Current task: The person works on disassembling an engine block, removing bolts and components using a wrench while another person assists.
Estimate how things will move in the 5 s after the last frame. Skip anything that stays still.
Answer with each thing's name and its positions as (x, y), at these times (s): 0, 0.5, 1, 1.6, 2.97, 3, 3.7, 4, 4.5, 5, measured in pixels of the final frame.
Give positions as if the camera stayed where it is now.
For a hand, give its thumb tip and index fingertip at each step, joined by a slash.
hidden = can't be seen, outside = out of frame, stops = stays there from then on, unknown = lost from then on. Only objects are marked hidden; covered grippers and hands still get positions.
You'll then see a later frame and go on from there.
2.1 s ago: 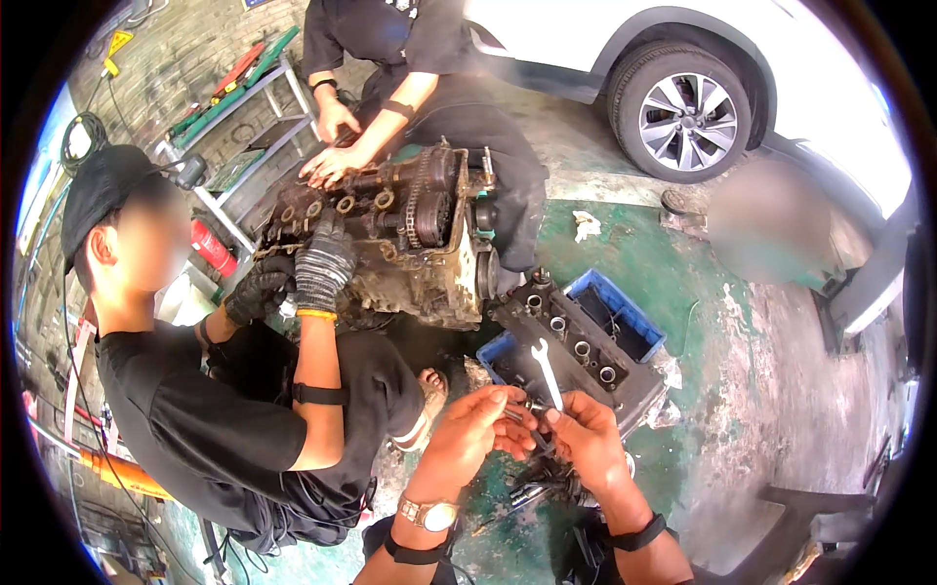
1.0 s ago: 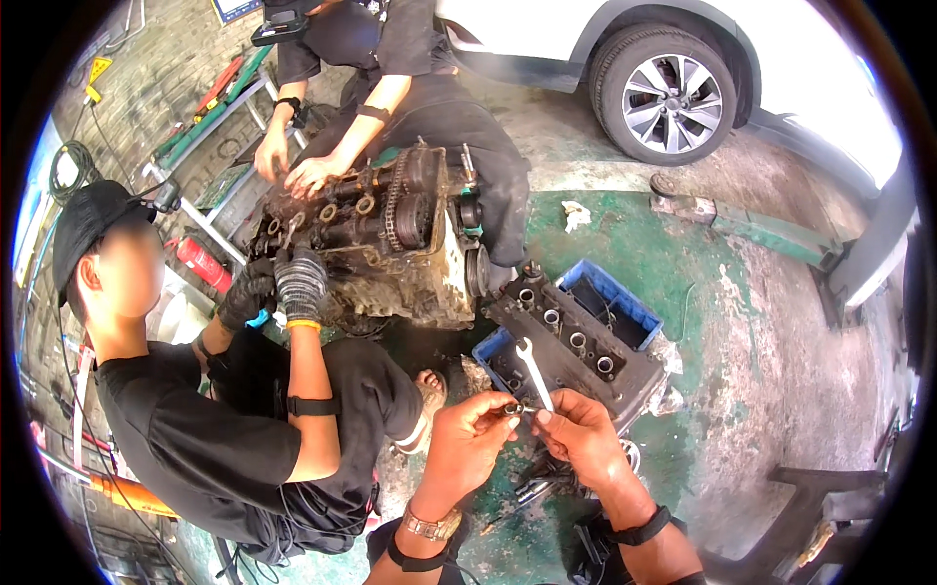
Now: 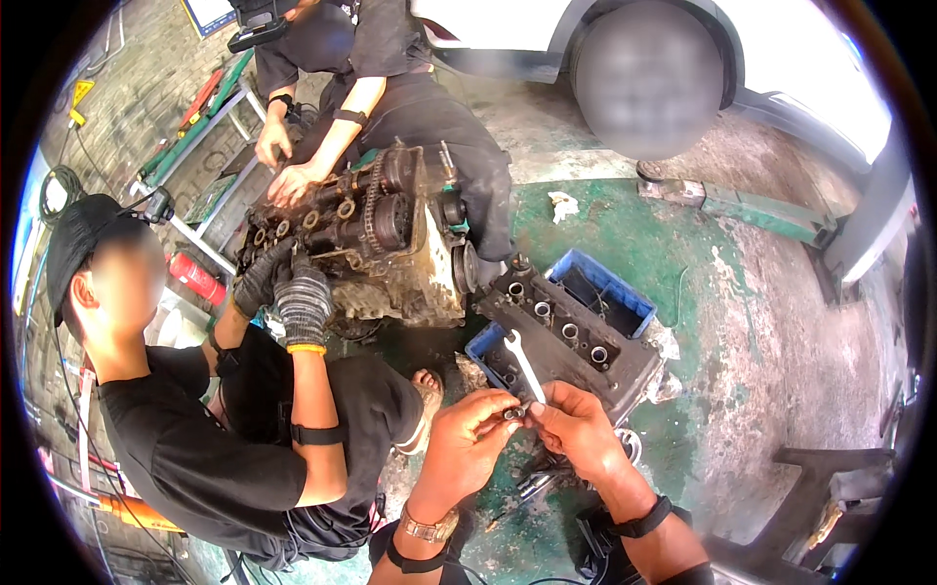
left hand: (511, 421)/(515, 400) (516, 423)/(517, 402) (521, 425)/(523, 401) (525, 421)/(523, 401) (531, 419)/(530, 399) stops
right hand: (536, 402)/(529, 405) (532, 405)/(526, 410) (529, 406)/(524, 412) (535, 408)/(534, 413) (540, 400)/(541, 409) (540, 400)/(541, 409) (540, 401)/(542, 407) (541, 403)/(543, 409) (539, 401)/(540, 409) (543, 408)/(546, 424)

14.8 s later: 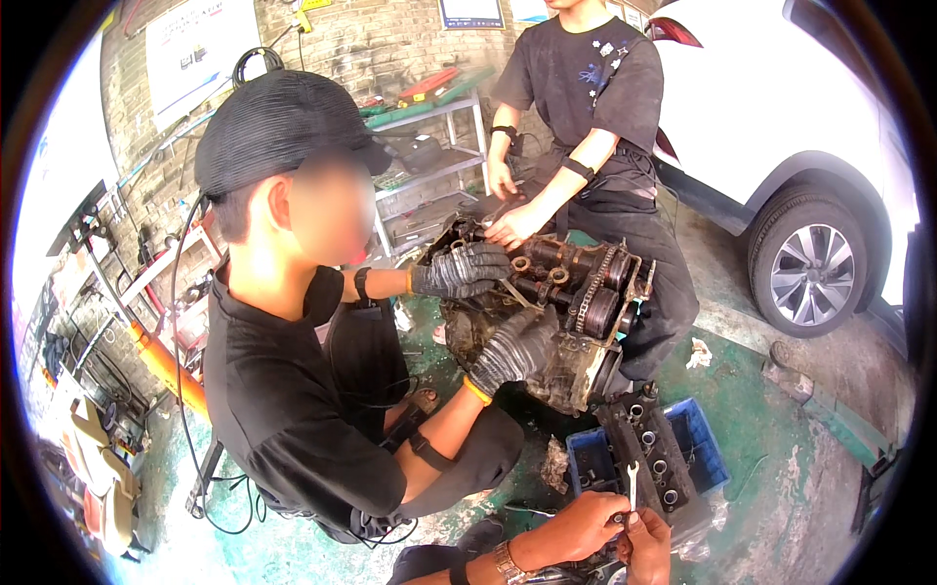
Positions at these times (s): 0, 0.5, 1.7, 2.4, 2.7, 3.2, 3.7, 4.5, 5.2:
right hand: (632, 516)/(618, 521) (634, 516)/(619, 522) (633, 523)/(620, 520) (627, 539)/(616, 528) (626, 534)/(615, 528) (632, 521)/(618, 522) (626, 542)/(616, 526) (628, 522)/(621, 523) (625, 539)/(619, 527)

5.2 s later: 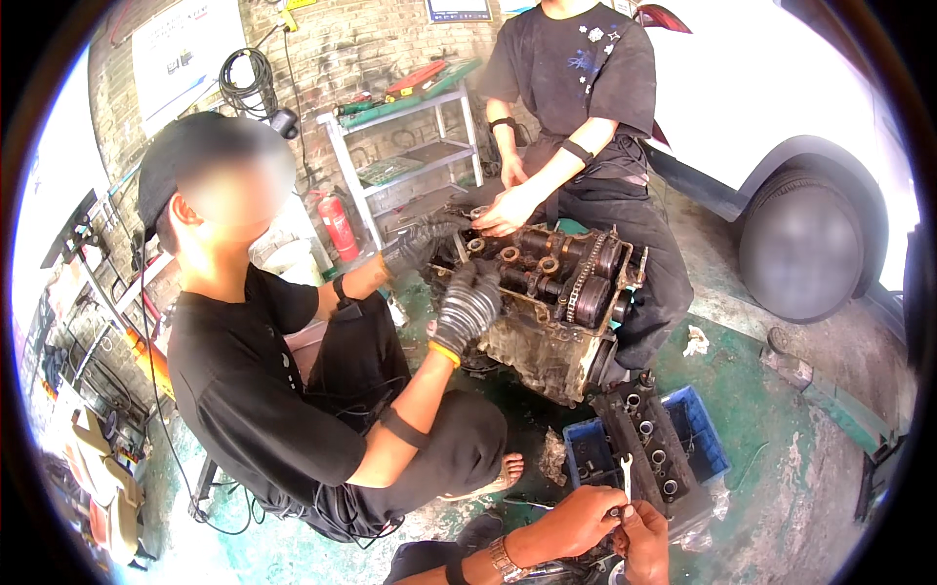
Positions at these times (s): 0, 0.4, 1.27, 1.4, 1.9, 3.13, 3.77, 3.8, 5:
right hand: (624, 533)/(617, 520) (628, 536)/(618, 515) (627, 530)/(615, 519) (627, 528)/(614, 517) (629, 532)/(616, 520) (626, 502)/(617, 513) unknown

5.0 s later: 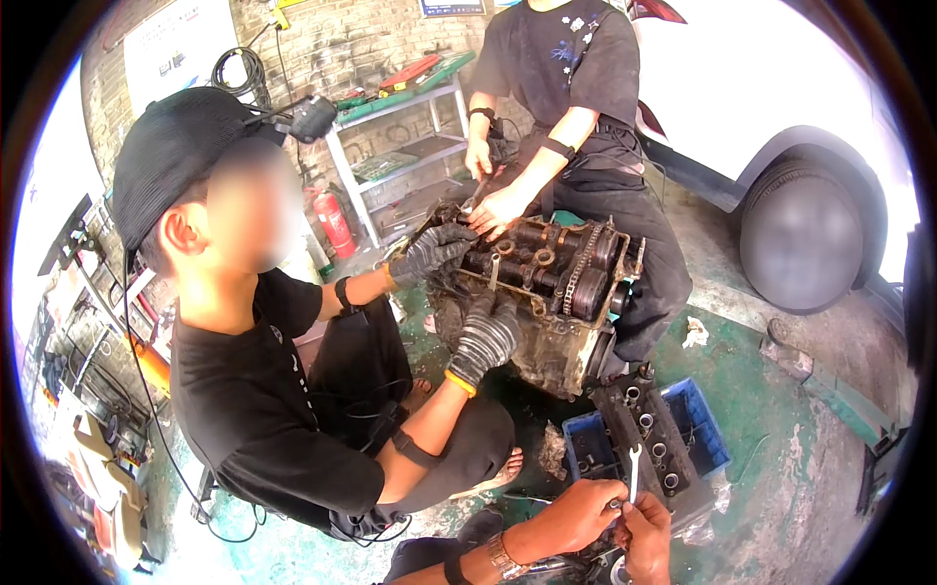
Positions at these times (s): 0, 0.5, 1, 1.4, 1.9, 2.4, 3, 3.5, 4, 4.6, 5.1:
silver open-end wrench: (634, 477) (650, 467) (665, 472) (663, 471) (660, 473) (660, 474) stops
left hand: (620, 506)/(624, 491) (601, 490)/(609, 479) (607, 499)/(617, 488) stops
right hand: (627, 500)/(624, 503) (636, 494)/(635, 491) (647, 502)/(646, 494) (646, 500)/(643, 494) (643, 501)/(641, 496) (640, 504)/(641, 496) (634, 506)/(637, 497) (633, 506)/(637, 495) (630, 507)/(634, 498) stops

